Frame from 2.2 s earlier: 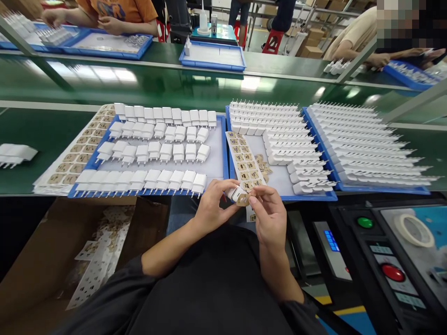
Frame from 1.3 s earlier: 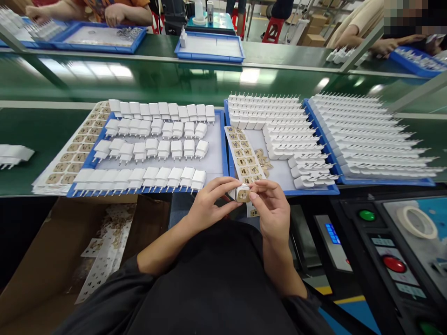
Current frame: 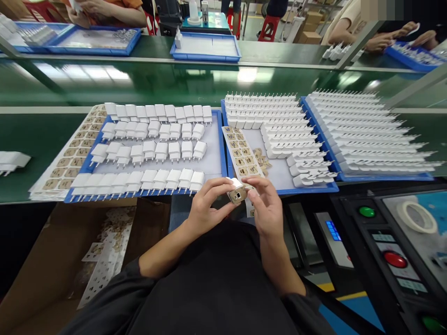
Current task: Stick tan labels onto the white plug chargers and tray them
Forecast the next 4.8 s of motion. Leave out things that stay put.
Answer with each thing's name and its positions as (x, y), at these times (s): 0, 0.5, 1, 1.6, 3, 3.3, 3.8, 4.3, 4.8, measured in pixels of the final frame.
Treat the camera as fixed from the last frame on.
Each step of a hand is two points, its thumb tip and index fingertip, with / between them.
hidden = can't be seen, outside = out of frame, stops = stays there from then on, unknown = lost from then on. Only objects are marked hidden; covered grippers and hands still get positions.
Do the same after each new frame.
white plug charger: (235, 190) (235, 189) (235, 194) (226, 189) (209, 178) stops
white plug charger: hidden hidden hidden hidden hidden hidden hidden (310, 179) (260, 194)
sheet of tan labels: (244, 163) (244, 163) (244, 163) (244, 163) (249, 166) (250, 167) (252, 170) (253, 173) (246, 164)
tan label: hidden hidden hidden hidden hidden (259, 196) (317, 190) (319, 178) (275, 178)
left hand: (238, 200)/(236, 189) (239, 201)/(237, 194) (239, 206)/(236, 192) (229, 191)/(225, 182) (253, 197)/(252, 188) (251, 195)/(252, 188) (252, 199)/(254, 189) (251, 200)/(254, 187) (252, 200)/(250, 184)
right hand: (248, 190)/(249, 182) (242, 192)/(242, 190) (245, 193)/(242, 190) (277, 169)/(277, 162) (263, 201)/(261, 195) (260, 200)/(259, 199) (313, 189)/(314, 189) (319, 167)/(317, 167) (287, 173)/(284, 176)

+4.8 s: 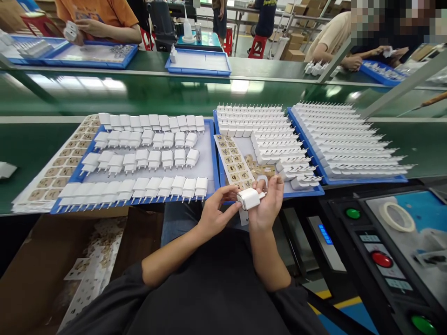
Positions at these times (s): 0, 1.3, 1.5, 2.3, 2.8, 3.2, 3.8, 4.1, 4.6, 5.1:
white plug charger: (249, 198) (226, 194) (223, 196) (223, 196) (223, 196) (225, 195) (223, 197) (224, 201) (224, 197) (214, 184)
tan label: (263, 182) (234, 197) (228, 199) (226, 198) (225, 198) (225, 200) (226, 206) (226, 204) hidden hidden
left hand: (241, 204)/(239, 188) (232, 205)/(229, 186) (234, 202)/(227, 189) (233, 202)/(226, 191) (229, 199)/(225, 193) (231, 202)/(221, 196) (233, 204)/(221, 203) (234, 209)/(222, 201) (232, 202)/(221, 191) (223, 181)/(214, 162)
right hand: (273, 177)/(271, 180) (240, 193)/(243, 189) (235, 195)/(240, 187) (233, 195)/(240, 185) (230, 196)/(234, 184) (224, 203)/(228, 191) (231, 200)/(229, 197) (233, 200)/(230, 198) (268, 172)/(267, 168) (247, 184)/(243, 179)

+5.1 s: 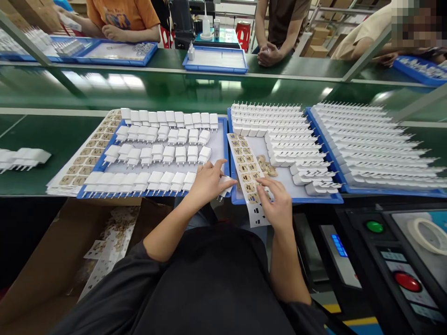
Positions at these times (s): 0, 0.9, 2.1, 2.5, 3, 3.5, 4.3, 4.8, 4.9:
white plug charger: (225, 183) (224, 180) (223, 175) (222, 177) (221, 171) (218, 167) (217, 159) (216, 153) (214, 151)
left hand: (234, 181)/(226, 161) (215, 184)/(216, 171) (217, 184)/(216, 170) (214, 185)/(213, 170) stops
right hand: (260, 186)/(255, 180) (226, 188)/(227, 180) (222, 180)/(227, 173) (221, 184)/(226, 177) (223, 179)/(222, 169) (219, 175)/(218, 167) (222, 165)/(220, 160) (220, 161)/(215, 153) (218, 161)/(213, 153)

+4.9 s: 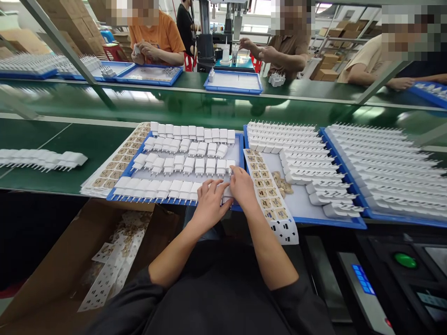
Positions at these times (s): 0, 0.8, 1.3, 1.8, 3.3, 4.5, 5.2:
white plug charger: hidden hidden hidden hidden (330, 202) (258, 211) (256, 213)
tan label: hidden hidden hidden hidden (328, 195) (270, 221) (261, 215)
left hand: (229, 198)/(229, 185) (229, 198)/(228, 186) (231, 198)/(229, 187) (267, 221)/(269, 212) (269, 223)/(268, 206) (263, 219)/(261, 205) (264, 220)/(261, 207)
right hand: (235, 175)/(230, 167) (230, 172)/(222, 167) (273, 191)/(266, 182) (283, 223)/(279, 213) (338, 192)/(336, 194) (281, 213)/(277, 213) (271, 213)/(274, 209)

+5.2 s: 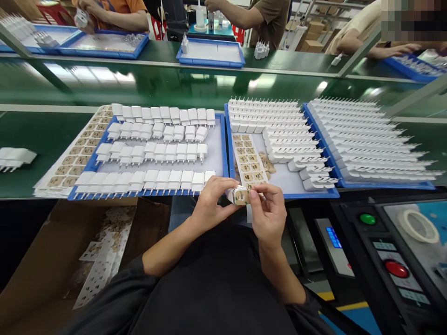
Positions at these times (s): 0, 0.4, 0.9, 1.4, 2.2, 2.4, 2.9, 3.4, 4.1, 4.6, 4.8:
white plug charger: (235, 195) (235, 195) (236, 194) (235, 195) (229, 188) (229, 183) (217, 150) (212, 150) stops
sheet of tan labels: (250, 167) (250, 167) (250, 167) (250, 167) (250, 167) (250, 167) (250, 167) (250, 167) (254, 175) stops
tan label: hidden hidden hidden hidden hidden hidden hidden hidden hidden (267, 196) (300, 194)
left hand: (245, 201)/(240, 188) (244, 200)/(241, 189) (243, 200)/(238, 192) (239, 199)/(235, 196) (235, 194)/(228, 181) (236, 191)/(228, 178) (208, 174)/(205, 160) (204, 176)/(203, 163) (259, 202)/(264, 194) (257, 198)/(261, 193) (255, 194)/(258, 190)
right hand: (251, 193)/(254, 188) (248, 194)/(252, 187) (246, 194)/(244, 189) (244, 196)/(242, 191) (281, 170)/(282, 164) (245, 188)/(245, 171) (215, 156)/(223, 139) (228, 154)/(225, 141) (268, 201)/(267, 191) (275, 198)/(272, 199) (312, 192)/(310, 192)

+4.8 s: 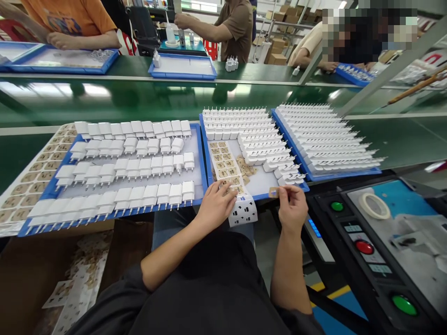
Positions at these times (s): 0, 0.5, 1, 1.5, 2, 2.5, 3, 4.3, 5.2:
white plug charger: hidden (282, 176) (267, 175) (257, 180) (246, 185) (207, 199) (202, 200) (200, 203) (197, 201)
sheet of tan labels: (230, 181) (231, 181) (228, 179) (224, 172) stops
tan label: (274, 193) (282, 166) (282, 165) (267, 168) (274, 164) (213, 207) (204, 205) (202, 204) (196, 209)
left hand: (234, 198)/(237, 193) (232, 194)/(234, 191) (235, 195)/(235, 190) (251, 189)/(248, 177) (248, 191)/(250, 179) (210, 208)/(209, 186) (205, 211)/(198, 196) (204, 210)/(200, 197) (200, 207)/(192, 208)
right hand: (282, 189)/(282, 189) (288, 163)/(286, 157) (284, 158)/(290, 153) (275, 162)/(278, 158) (279, 165)/(285, 161) (219, 202)/(220, 197) (213, 198)/(216, 189) (207, 200)/(206, 186) (198, 200)/(198, 198)

